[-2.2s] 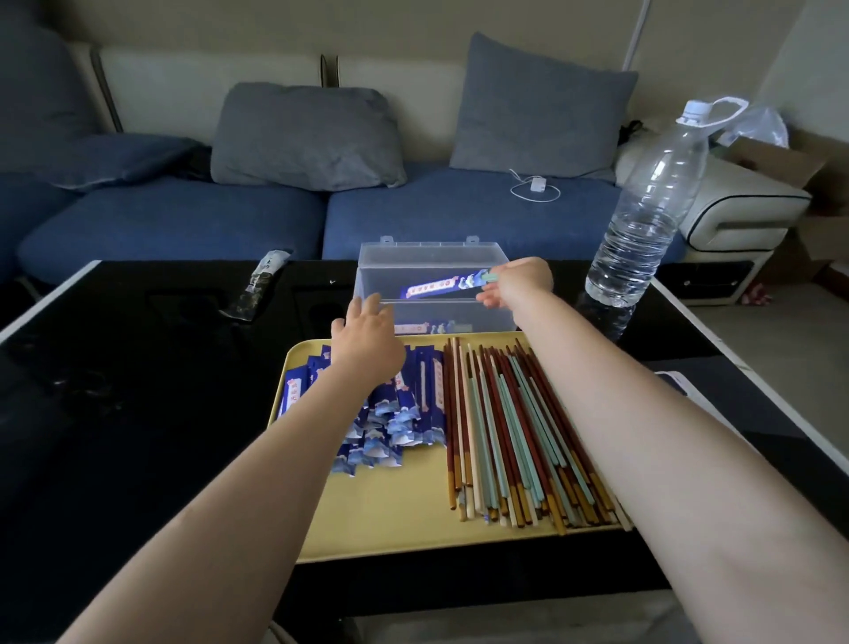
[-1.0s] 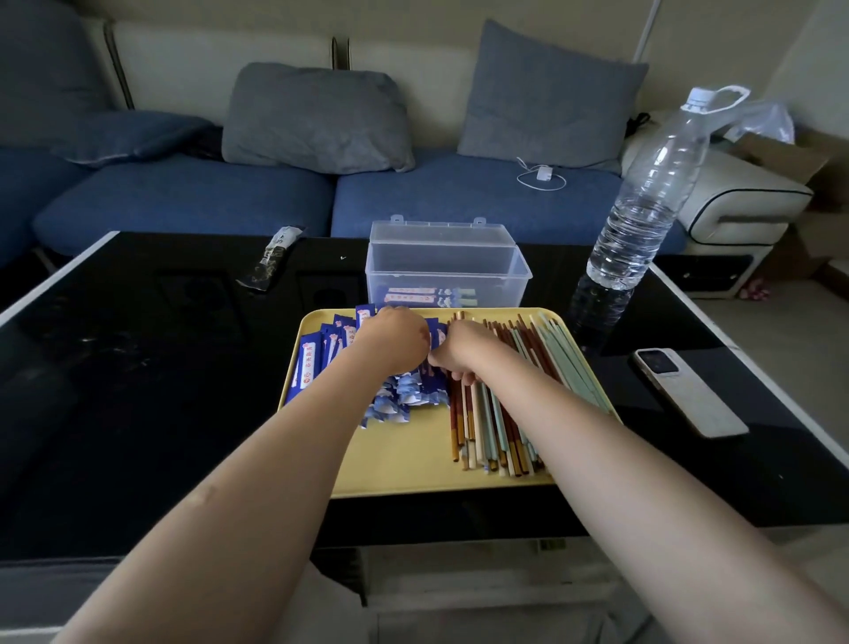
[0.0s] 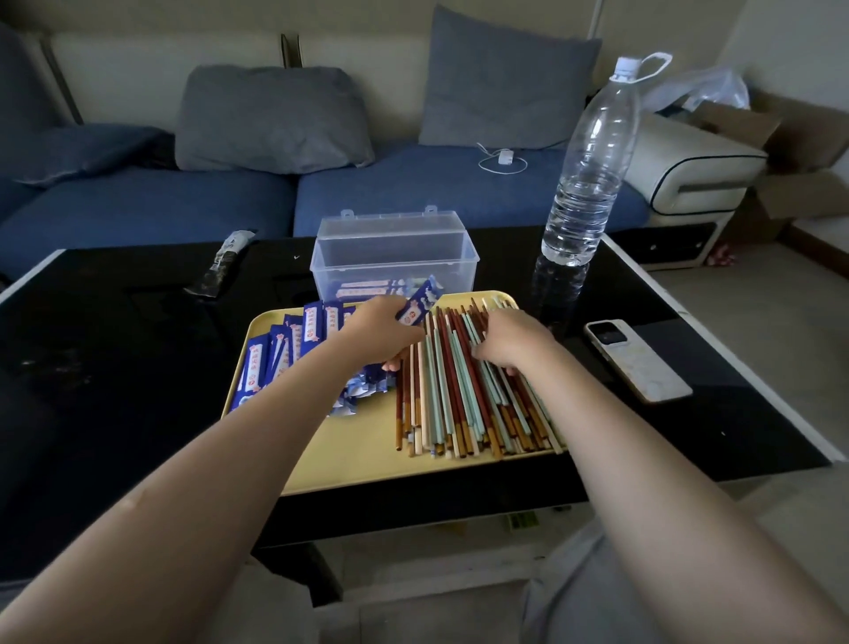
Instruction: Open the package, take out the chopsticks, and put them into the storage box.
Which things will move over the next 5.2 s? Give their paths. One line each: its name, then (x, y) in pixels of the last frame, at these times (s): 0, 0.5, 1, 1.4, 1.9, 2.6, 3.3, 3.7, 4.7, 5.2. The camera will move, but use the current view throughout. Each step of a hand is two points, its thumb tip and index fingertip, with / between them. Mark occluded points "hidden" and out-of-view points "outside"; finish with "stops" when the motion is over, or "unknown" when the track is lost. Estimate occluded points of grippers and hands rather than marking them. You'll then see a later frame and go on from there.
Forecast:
blue chopstick sleeve: (409, 316) (401, 357) (400, 352) (401, 356) (410, 353) (417, 356) (417, 362) (415, 360) (418, 359) (410, 337)
pale green chopstick: hidden hidden (478, 318) (511, 257) (491, 264) (421, 339) (421, 347) (419, 344) (429, 341) (417, 328)
pale green chopstick: hidden hidden hidden hidden hidden hidden (481, 367) (458, 343) (464, 303) (420, 329)
left hand: (419, 328)/(409, 331) (415, 340)/(420, 348) (413, 334)/(418, 335) (445, 337)/(425, 343) (454, 338)/(434, 349) (446, 333)/(437, 337) (445, 339)/(441, 345) (442, 337)/(436, 342) (467, 339)/(447, 353) (442, 333)/(427, 341)
right hand: (478, 345)/(488, 343) (477, 342)/(484, 332) (470, 303)/(467, 285) (500, 253)/(477, 269) (470, 266)/(452, 290) (499, 352)/(499, 335) (475, 331)/(470, 331) (471, 333)/(461, 327) (439, 298)/(440, 322) (461, 286)/(447, 280)

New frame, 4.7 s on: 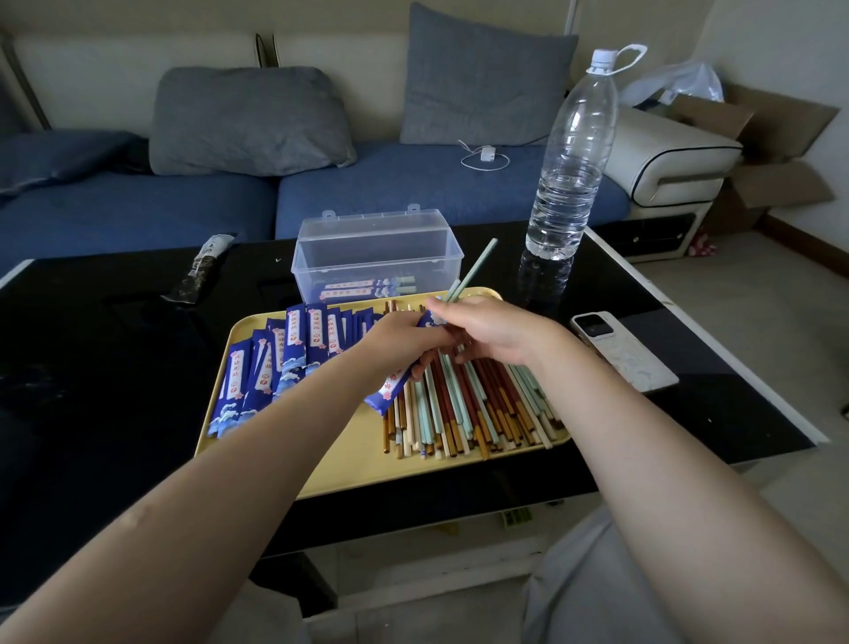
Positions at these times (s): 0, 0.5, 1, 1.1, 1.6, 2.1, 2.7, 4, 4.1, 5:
blue chopstick sleeve: (405, 359) (397, 336) (380, 242) (390, 240) (364, 274) (356, 283) stops
pale green chopstick: (415, 340) (403, 326) (390, 239) (400, 236) (372, 268) hidden hidden hidden hidden hidden
pale green chopstick: (450, 300) (405, 328) (390, 241) (400, 239) (372, 271) hidden hidden hidden hidden hidden
blue chopstick sleeve: hidden hidden hidden hidden hidden (370, 353) (370, 343) (377, 319) (394, 321) (417, 343)
left hand: (453, 336)/(434, 351) (428, 331)/(414, 339) (347, 261)/(313, 224) (343, 284)/(317, 241) (346, 309)/(328, 267) (329, 319)/(331, 330) (336, 325)/(336, 334) (365, 337)/(361, 280) (391, 329)/(391, 271) (429, 312)/(443, 338)
right hand: (423, 296)/(426, 320) (446, 282)/(431, 277) (446, 234)/(444, 237) (448, 227)/(449, 233) (397, 246)/(400, 253) (369, 340)/(382, 348) (369, 330)/(383, 330) (378, 308)/(382, 314) (389, 310)/(388, 313) (509, 338)/(508, 327)

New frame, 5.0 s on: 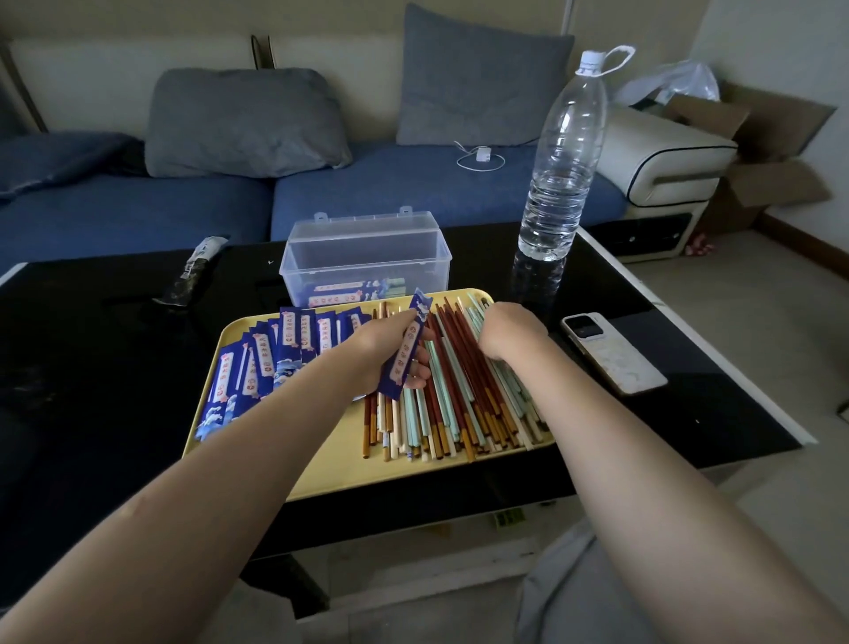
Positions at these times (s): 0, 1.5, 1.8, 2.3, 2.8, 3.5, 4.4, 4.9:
blue chopstick sleeve: (405, 345) (404, 350) (395, 353) (399, 352) (397, 352) (380, 326) (382, 358) (376, 359)
pale green chopstick: hidden (482, 332) (462, 230) (469, 248) (404, 334) (391, 315) (393, 345) (385, 345)
pale green chopstick: hidden hidden hidden hidden hidden hidden (500, 352) (467, 234)
left hand: (417, 314)/(431, 340) (403, 305)/(422, 335) (395, 303)/(419, 340) (411, 303)/(426, 346) (410, 309)/(424, 344) (392, 303)/(396, 323) (407, 323)/(410, 333) (396, 317)/(402, 325)
right hand: (497, 340)/(497, 328) (470, 303)/(471, 308) (452, 272)/(439, 265) (444, 265)/(437, 287) (452, 275)/(439, 260) (462, 300)/(455, 305) (480, 336)/(485, 334) (444, 275)/(433, 272)

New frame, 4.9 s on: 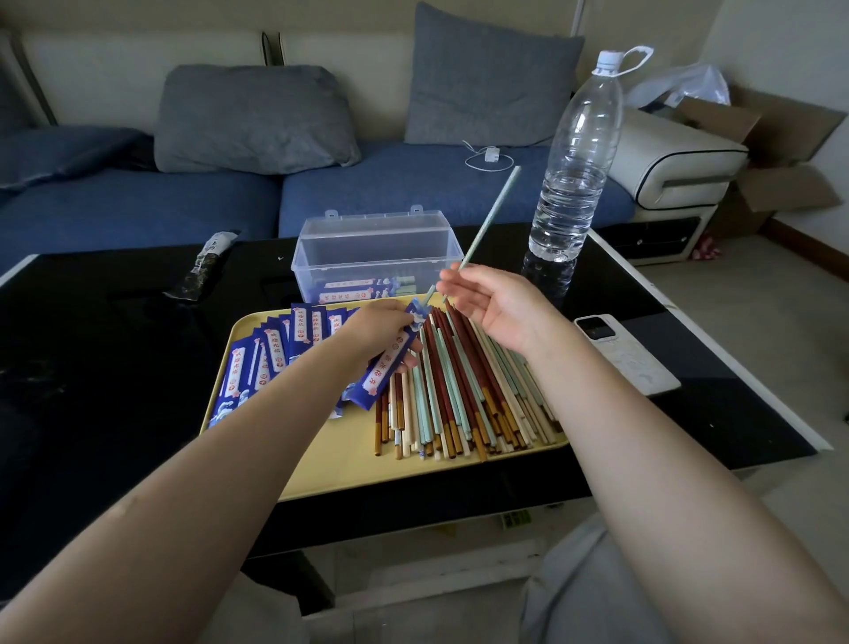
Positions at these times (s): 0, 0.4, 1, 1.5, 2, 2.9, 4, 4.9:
blue chopstick sleeve: (389, 356) (391, 353) (400, 345) (394, 349) (359, 310) (349, 262) (352, 286) (352, 286)
pale green chopstick: (398, 343) (402, 339) (411, 333) (406, 336) (373, 303) (365, 258) hidden hidden
pale green chopstick: (483, 232) (481, 257) (493, 256) (447, 291) (375, 306) (365, 261) hidden hidden
blue chopstick sleeve: hidden hidden hidden hidden hidden (377, 343) (396, 314) (383, 333)
left hand: (409, 315)/(415, 322) (408, 312)/(416, 326) (405, 312)/(417, 331) (404, 311)/(417, 330) (369, 290)/(382, 305) (326, 291)/(320, 259) (420, 325)/(409, 291) (405, 328)/(383, 330)
right hand: (459, 273)/(448, 270) (456, 270)/(445, 281) (468, 265)/(459, 276) (475, 259)/(493, 243) (421, 275)/(419, 275) (405, 228)/(409, 241) (415, 299)/(412, 301) (414, 366)/(428, 361)

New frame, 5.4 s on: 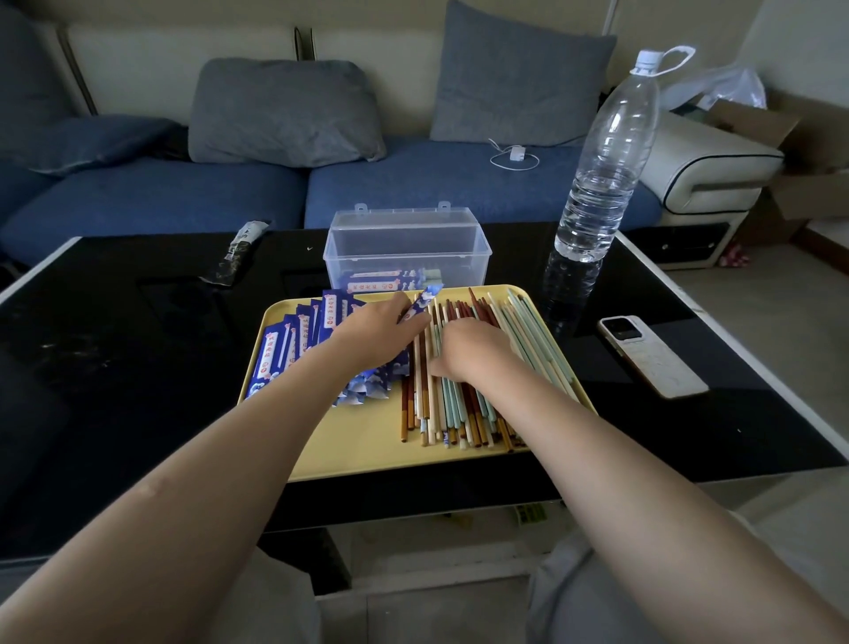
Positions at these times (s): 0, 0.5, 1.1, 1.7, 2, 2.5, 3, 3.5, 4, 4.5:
blue chopstick sleeve: (407, 323) (400, 332) (401, 318) (407, 328) (414, 315) (411, 332) (405, 332) (397, 360) (390, 342) (401, 346)
pale green chopstick: hidden hidden (461, 310) (514, 257) (514, 260) (449, 286) (414, 321) (402, 348) (395, 330) (412, 335)
pale green chopstick: hidden hidden hidden hidden hidden hidden hidden hidden (454, 321) (506, 257)
left hand: (426, 313)/(406, 321) (419, 319)/(398, 320) (420, 314)/(401, 317) (425, 290)/(441, 325) (438, 292)/(437, 316) (444, 298)/(447, 309) (429, 298)/(430, 314) (416, 330)/(412, 337) (410, 304)/(413, 310) (438, 306)/(436, 326)
right hand: (435, 357)/(453, 351) (437, 354)/(454, 351) (456, 294)/(446, 290) (513, 250)/(492, 256) (509, 254)/(489, 263) (448, 276)/(436, 286) (460, 274)/(454, 261) (448, 356)/(454, 351) (448, 303)/(448, 293) (515, 248)/(494, 255)

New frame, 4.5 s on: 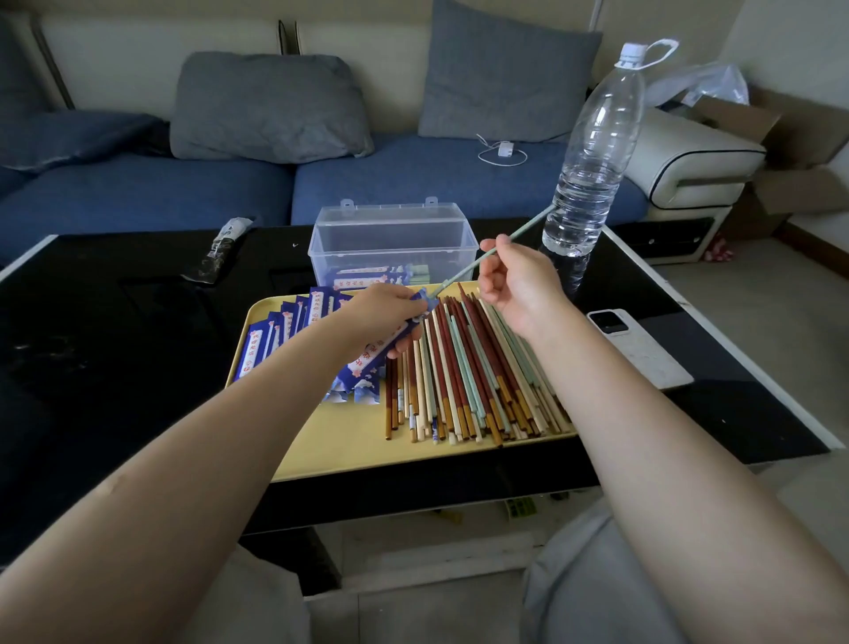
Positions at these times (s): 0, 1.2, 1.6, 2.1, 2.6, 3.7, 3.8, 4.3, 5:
blue chopstick sleeve: (387, 341) (393, 339) (394, 339) (381, 320) (392, 223) (370, 264) stops
pale green chopstick: (398, 331) (409, 325) (407, 325) (392, 308) (400, 217) hidden hidden hidden hidden
pale green chopstick: (492, 251) (492, 256) (440, 291) (394, 310) (400, 220) hidden hidden hidden hidden
blue chopstick sleeve: hidden hidden hidden (367, 358) (367, 358) (367, 358) (367, 358) (385, 341) (412, 307)
left hand: (425, 301)/(422, 321) (442, 313)/(430, 319) (428, 299)/(426, 317) (413, 282)/(417, 285) (338, 273)/(327, 238) (346, 282)/(352, 292) (355, 294)/(360, 304) (368, 302)/(391, 289) (428, 310)/(410, 300)
right hand: (501, 242)/(480, 249) (488, 250)/(483, 254) (463, 254)/(477, 251) (444, 271)/(440, 267) (439, 208)/(440, 214) (369, 327)/(395, 329) (366, 344)/(396, 351) (379, 345)/(392, 351) (497, 288)/(492, 302)

